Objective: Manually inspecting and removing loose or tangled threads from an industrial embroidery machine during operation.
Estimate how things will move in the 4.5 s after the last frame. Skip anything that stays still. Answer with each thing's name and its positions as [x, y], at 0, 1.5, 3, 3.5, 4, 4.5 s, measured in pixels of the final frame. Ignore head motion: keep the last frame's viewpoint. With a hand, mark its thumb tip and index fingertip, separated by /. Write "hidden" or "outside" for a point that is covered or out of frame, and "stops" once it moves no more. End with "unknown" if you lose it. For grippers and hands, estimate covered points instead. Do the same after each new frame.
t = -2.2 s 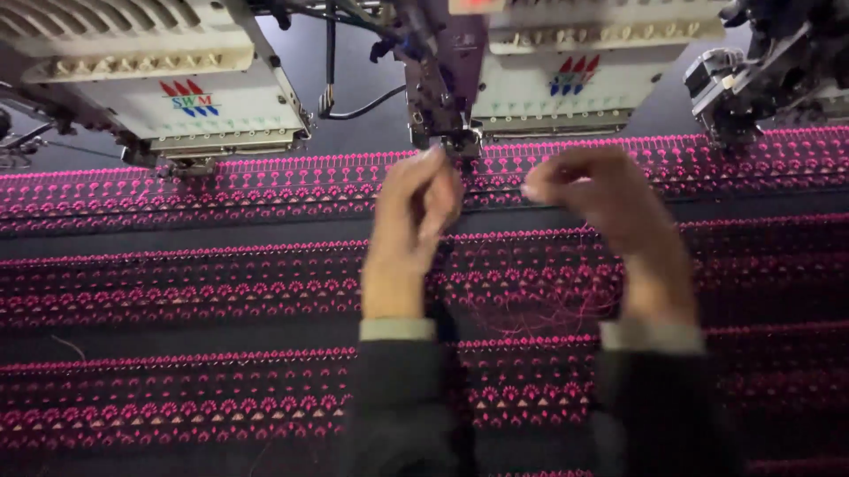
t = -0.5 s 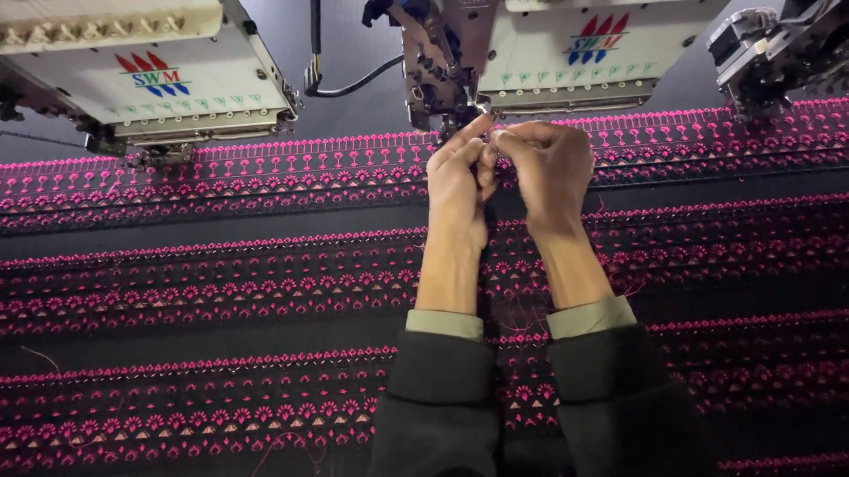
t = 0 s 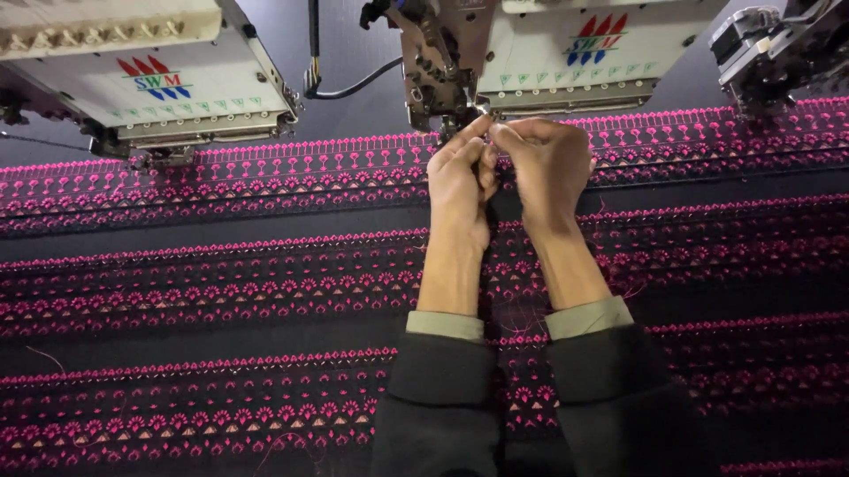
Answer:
thin pink thread: [490, 133] [467, 175] [535, 167] [496, 188] hidden hidden
left hand: [477, 142]/[485, 120] [394, 157]/[396, 175] [520, 128]/[526, 106] [486, 207]/[483, 196] [518, 222]/[515, 201] [706, 262]/[705, 197]
right hand: [489, 128]/[497, 127] [475, 183]/[474, 180] [523, 191]/[519, 176] [503, 192]/[503, 181] [542, 225]/[543, 179] [729, 244]/[708, 200]

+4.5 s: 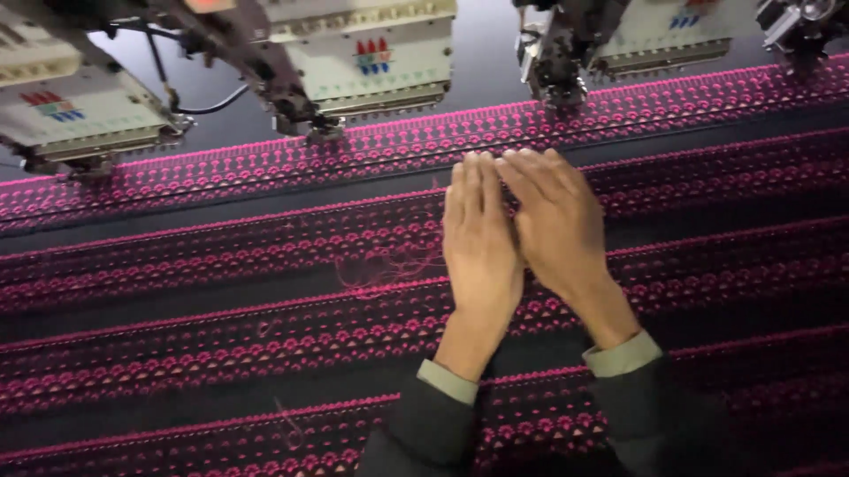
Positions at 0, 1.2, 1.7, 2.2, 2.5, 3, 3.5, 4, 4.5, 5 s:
thin pink thread: hidden [468, 105] [515, 214] [506, 147] [512, 155] hidden hidden hidden hidden hidden
left hand: [503, 209]/[487, 157] [487, 113]/[493, 107] [526, 222]/[536, 230] [496, 83]/[508, 79] [467, 111]/[484, 87] [482, 257]/[471, 199] outside unknown
right hand: [521, 194]/[495, 160] [544, 161]/[528, 128] [523, 170]/[508, 156] [523, 160]/[504, 147] [527, 163]/[522, 186] [498, 265]/[498, 196] outside unknown

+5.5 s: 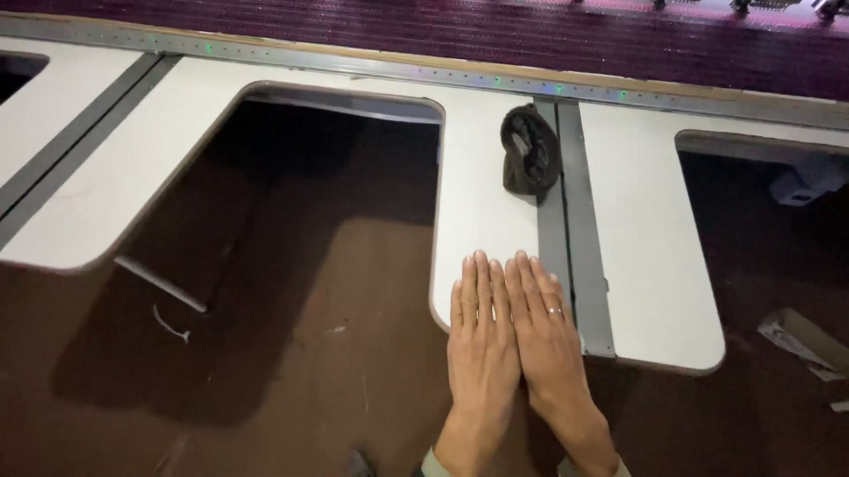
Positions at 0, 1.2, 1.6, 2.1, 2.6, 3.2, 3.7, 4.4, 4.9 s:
left hand: [505, 308]/[497, 263] [589, 456]/[592, 422] [569, 422]/[573, 392] [568, 412]/[572, 383] [659, 448]/[671, 410] [722, 374]/[731, 326] [792, 260]/[820, 203] outside [816, 33]/[817, 3]
right hand: [509, 315]/[509, 265] [597, 465]/[601, 426] [578, 426]/[576, 381] [581, 412]/[573, 371] [642, 448]/[669, 400] [706, 382]/[722, 322] [784, 265]/[802, 204] [824, 158]/[837, 72] [785, 94]/[794, 23]

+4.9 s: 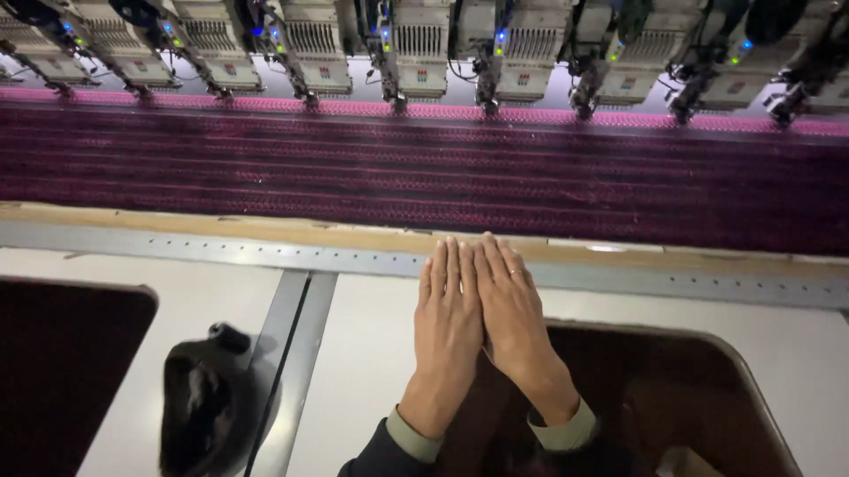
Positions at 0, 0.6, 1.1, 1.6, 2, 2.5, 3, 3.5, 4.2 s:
thin pink thread: hidden hidden hidden hidden [394, 101] [408, 122] [394, 133] [363, 125] hidden
left hand: [469, 293]/[468, 249] [474, 183]/[472, 153] [431, 137]/[433, 120] [408, 117]/[411, 115] [400, 104]/[400, 101] [402, 118]/[407, 127] [394, 93]/[401, 94] [359, 93]/[360, 92] [409, 122]/[413, 118]
right hand: [486, 336]/[474, 250] [483, 221]/[474, 162] [440, 138]/[438, 121] [427, 137]/[425, 122] [421, 128]/[419, 122] [418, 120]/[415, 120] [401, 133]/[396, 136] [369, 120]/[363, 124] [423, 121]/[416, 118]

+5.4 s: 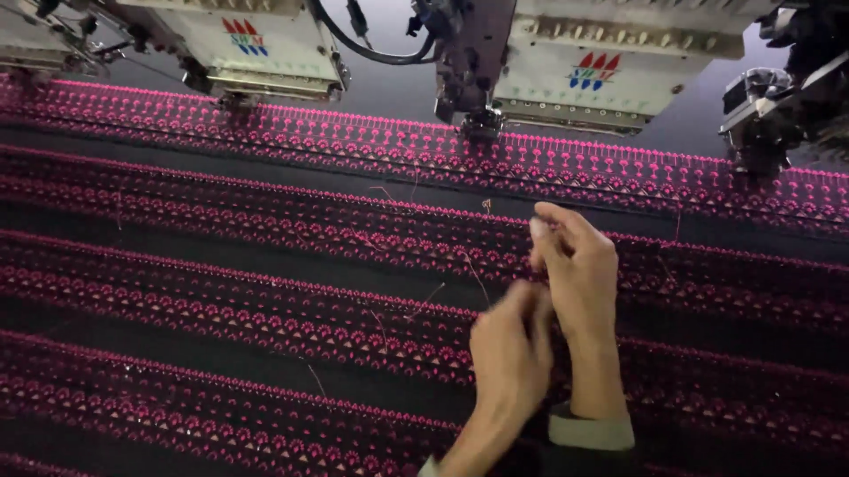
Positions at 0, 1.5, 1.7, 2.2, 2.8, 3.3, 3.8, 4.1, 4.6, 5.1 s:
thin pink thread: hidden hidden hidden [574, 158] [598, 241] [618, 217] hidden hidden hidden hidden
left hand: [534, 294]/[543, 301] [572, 332]/[571, 333] [599, 254]/[612, 255] [591, 168]/[598, 167] [606, 272]/[600, 277] [638, 138]/[626, 155] [596, 233]/[602, 221] [625, 277]/[646, 263] [688, 213]/[701, 220] [675, 182]/[685, 181]
right hand: [539, 225]/[529, 210] [599, 295]/[579, 290] [635, 254]/[626, 236] [642, 253]/[639, 241] [632, 257]/[607, 242] [625, 234]/[597, 221] [627, 275]/[605, 263] [672, 272]/[651, 262] [746, 234]/[717, 212] [755, 239]/[731, 222]

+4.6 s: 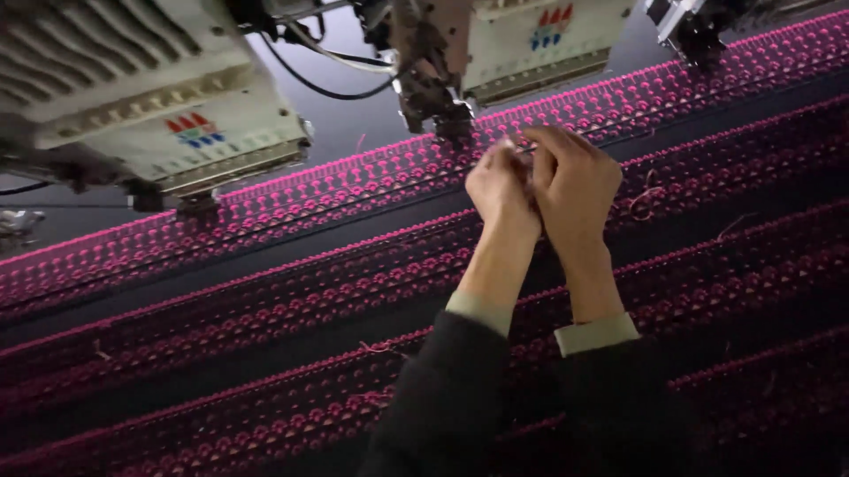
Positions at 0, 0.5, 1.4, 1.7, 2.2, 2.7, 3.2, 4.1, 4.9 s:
thin pink thread: hidden [477, 129] [531, 184] [518, 161] [557, 124] [524, 171] [526, 164] [513, 155] [498, 137]
left hand: [515, 145]/[525, 147] [498, 124]/[505, 120] [540, 195]/[554, 198] [514, 169]/[527, 169] [527, 86]/[533, 65] [486, 142]/[476, 123] [477, 123]/[469, 106] [498, 163]/[495, 156] [508, 160]/[511, 160]
right hand: [552, 143]/[522, 135] [567, 144]/[542, 138] [546, 157]/[521, 141] [544, 164]/[523, 157] [564, 156]/[547, 165] [548, 172]/[527, 173] [548, 171]/[527, 173] [540, 164]/[518, 156] [504, 133]/[498, 135]

